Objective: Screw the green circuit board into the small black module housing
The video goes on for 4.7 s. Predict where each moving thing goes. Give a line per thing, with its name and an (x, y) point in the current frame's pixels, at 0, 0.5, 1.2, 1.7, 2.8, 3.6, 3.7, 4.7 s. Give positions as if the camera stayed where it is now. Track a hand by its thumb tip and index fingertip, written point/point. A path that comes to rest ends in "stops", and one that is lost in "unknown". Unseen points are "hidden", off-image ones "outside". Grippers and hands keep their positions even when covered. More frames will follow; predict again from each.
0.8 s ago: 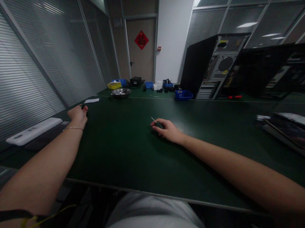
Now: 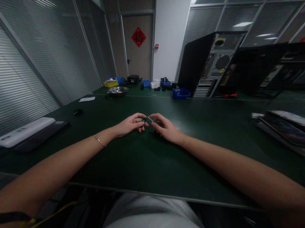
small black module housing with green board: (144, 120) (144, 121) (144, 121) (143, 121) (143, 122) (143, 122) (143, 121) (137, 118)
left hand: (145, 123)/(148, 118) (144, 122)/(147, 119) (145, 123)/(147, 119) (145, 123)/(147, 119) (143, 123)/(147, 119) (144, 122)/(147, 118) (144, 122)/(147, 118) (141, 120)/(140, 115)

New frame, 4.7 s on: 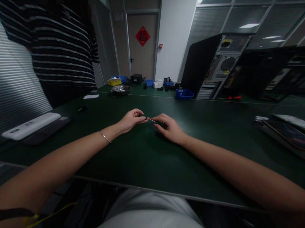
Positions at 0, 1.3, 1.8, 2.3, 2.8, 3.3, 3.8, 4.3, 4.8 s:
small screwdriver with dark green handle: (160, 124) (161, 123) (160, 123) (161, 123) (167, 120) (158, 127) (159, 123) (161, 118) (161, 119)
small black module housing with green board: (142, 116) (148, 119) (150, 120) (149, 120) (147, 121) (144, 121) (144, 119) (149, 122) (149, 122)
left hand: (145, 118)/(144, 114) (148, 120)/(151, 117) (148, 120)/(152, 118) (149, 120)/(152, 118) (148, 130)/(154, 127) (149, 126)/(149, 121) (148, 123)/(148, 117) (151, 124)/(151, 120) (152, 124)/(153, 121)
right hand: (157, 126)/(150, 120) (158, 125)/(153, 121) (158, 125)/(152, 121) (158, 126)/(152, 121) (162, 122)/(158, 118) (153, 133)/(151, 129) (155, 127)/(153, 127) (155, 123)/(155, 121) (155, 122)/(155, 119)

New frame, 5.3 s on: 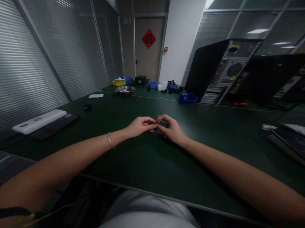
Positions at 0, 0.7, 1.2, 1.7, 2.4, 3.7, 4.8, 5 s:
small black module housing with green board: (88, 108) (101, 107) (106, 106) (113, 107) (149, 123) stops
small black module housing with green board: (152, 124) (101, 100) (88, 108) stops
left hand: (156, 127)/(159, 123) (100, 100)/(102, 96) (106, 106)/(110, 105) (116, 107)/(119, 105) (150, 125)/(154, 123) stops
right hand: (155, 125)/(157, 123) (159, 126)/(157, 125) (158, 130)/(156, 129) (158, 130)/(155, 129) (159, 128)/(155, 124) stops

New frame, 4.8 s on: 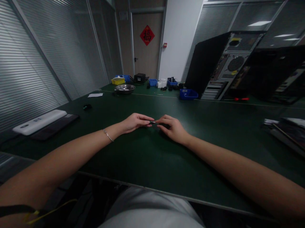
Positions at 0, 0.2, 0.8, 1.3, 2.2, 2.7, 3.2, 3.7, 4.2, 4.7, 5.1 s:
small black module housing with green board: (151, 123) (150, 122) (150, 123) (146, 117) (152, 120) (149, 118) (150, 119) stops
left hand: (149, 124)/(154, 120) (149, 123)/(153, 119) (149, 124)/(154, 120) (147, 118)/(152, 116) (151, 122)/(158, 118) stops

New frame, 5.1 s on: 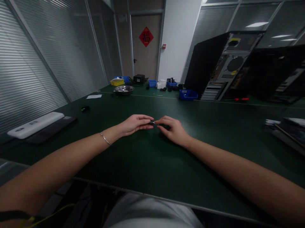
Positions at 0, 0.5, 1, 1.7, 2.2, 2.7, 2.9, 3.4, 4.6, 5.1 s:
small screwdriver with dark green handle: (163, 125) (164, 123) (159, 126) (160, 122) (161, 118) (161, 119) (161, 119) (160, 118) (159, 119) (158, 120)
small black module housing with green board: (151, 123) (146, 121) (142, 120) (145, 114) (149, 118) (148, 120) (149, 118) (150, 119) (139, 109) (86, 105)
left hand: (150, 122)/(153, 119) (149, 130)/(153, 128) (148, 126)/(150, 123) (146, 121)/(145, 115) (150, 125)/(148, 119) (151, 126)/(148, 121) (151, 126)/(148, 121) (151, 126)/(148, 120) (136, 108)/(137, 107) (85, 101)/(85, 100)
right hand: (159, 127)/(153, 124) (161, 124)/(156, 120) (156, 129)/(154, 127) (154, 124)/(152, 123) (154, 122)/(153, 120) (152, 124)/(153, 122) stops

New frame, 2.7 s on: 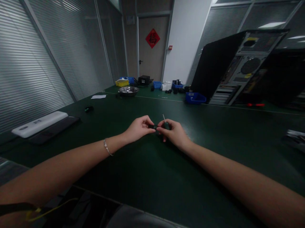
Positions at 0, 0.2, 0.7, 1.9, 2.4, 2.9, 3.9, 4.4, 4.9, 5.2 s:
small screwdriver with dark green handle: (166, 124) (166, 124) (166, 123) (165, 124) (163, 125) (163, 125) (173, 133) (173, 134) stops
small black module housing with green board: (154, 127) (155, 125) (156, 126) (143, 114) (89, 106) (90, 108) (92, 112) stops
small black module housing with green board: (89, 109) (89, 109) (89, 109) (89, 109) (90, 107) (90, 104) (158, 128) stops
left hand: (155, 132)/(153, 126) (156, 131)/(153, 125) (155, 131)/(153, 125) (140, 111)/(142, 110) (89, 101)/(89, 100) (88, 102)/(93, 102) (158, 133)/(163, 127) (158, 135)/(163, 126) (157, 131)/(161, 126) (156, 131)/(161, 127)
right hand: (157, 129)/(158, 127) (156, 128)/(158, 126) (156, 128)/(158, 126) (156, 128)/(156, 125) (157, 130)/(156, 127) (158, 130)/(155, 127) (168, 136)/(163, 128) (169, 137)/(162, 127) (169, 139)/(162, 131) (169, 139)/(162, 132)

